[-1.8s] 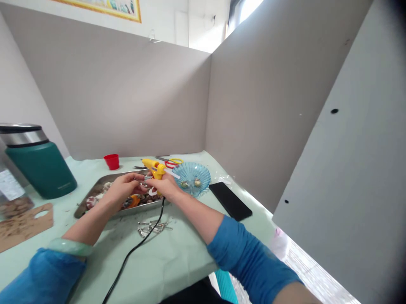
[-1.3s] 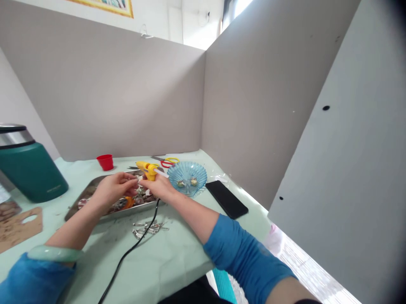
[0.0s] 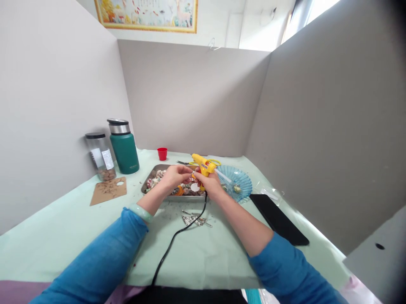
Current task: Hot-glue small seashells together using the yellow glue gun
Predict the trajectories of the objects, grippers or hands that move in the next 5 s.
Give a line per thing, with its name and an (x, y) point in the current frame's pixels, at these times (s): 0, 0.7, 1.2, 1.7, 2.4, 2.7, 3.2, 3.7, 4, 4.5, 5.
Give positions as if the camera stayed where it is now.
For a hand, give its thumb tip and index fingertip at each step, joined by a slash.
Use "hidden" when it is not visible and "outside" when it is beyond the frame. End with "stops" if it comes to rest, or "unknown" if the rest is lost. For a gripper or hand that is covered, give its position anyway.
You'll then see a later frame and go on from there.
small metal hair clip: (193, 173) (194, 172) (193, 171) (192, 171) (193, 169) (193, 170) (186, 165) (180, 164) stops
left hand: (195, 176)/(193, 174) (198, 174)/(193, 173) (196, 173)/(191, 173) (194, 174)/(192, 174) (194, 170)/(191, 170) (195, 170)/(191, 171) (188, 165)/(185, 165) (183, 163)/(179, 164) stops
right hand: (193, 173)/(196, 171) (194, 173)/(197, 171) (193, 173)/(195, 171) (193, 172)/(195, 172) (195, 170)/(198, 171) (195, 170)/(198, 170) (196, 166)/(197, 167) (192, 169)/(193, 178) (192, 170)/(192, 180) (191, 171)/(192, 184) (191, 172)/(192, 184)

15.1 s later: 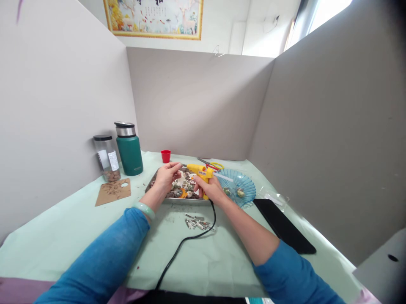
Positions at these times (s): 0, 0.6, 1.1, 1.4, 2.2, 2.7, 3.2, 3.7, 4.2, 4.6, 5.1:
yellow hot glue gun: (202, 171) (202, 172) (203, 172) (202, 172) (203, 171) (211, 167) (209, 167) (213, 166) stops
small metal hair clip: (181, 165) (181, 165) (182, 165) (182, 165) (182, 165) (187, 166) (196, 177) (201, 174) stops
left hand: (184, 165)/(180, 164) (184, 164)/(180, 164) (184, 165)/(180, 165) (183, 164)/(179, 164) (184, 165)/(180, 164) (186, 164)/(183, 164) (196, 175)/(196, 176) (193, 175)/(190, 175) (188, 197)/(191, 195) (193, 183)/(190, 177) (193, 169)/(191, 171)
right hand: (193, 176)/(195, 190) (193, 176)/(196, 190) (193, 176)/(195, 190) (193, 176)/(196, 190) (193, 176)/(195, 190) (199, 170)/(200, 176) (198, 177)/(199, 174) (200, 174)/(204, 170) stops

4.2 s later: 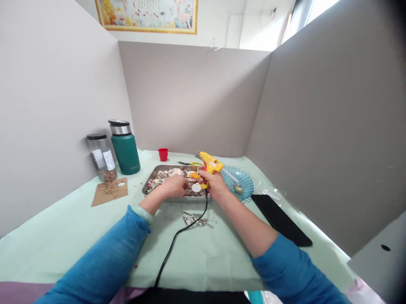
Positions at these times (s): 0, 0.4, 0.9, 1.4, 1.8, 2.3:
small round pale seashell: hidden (189, 177) (187, 170) (194, 170) (194, 171) (195, 173)
left hand: (187, 194)/(189, 193) (190, 181)/(187, 175) (191, 167)/(188, 168) (196, 172)/(194, 168) (197, 175)/(194, 170) (198, 177)/(194, 171)

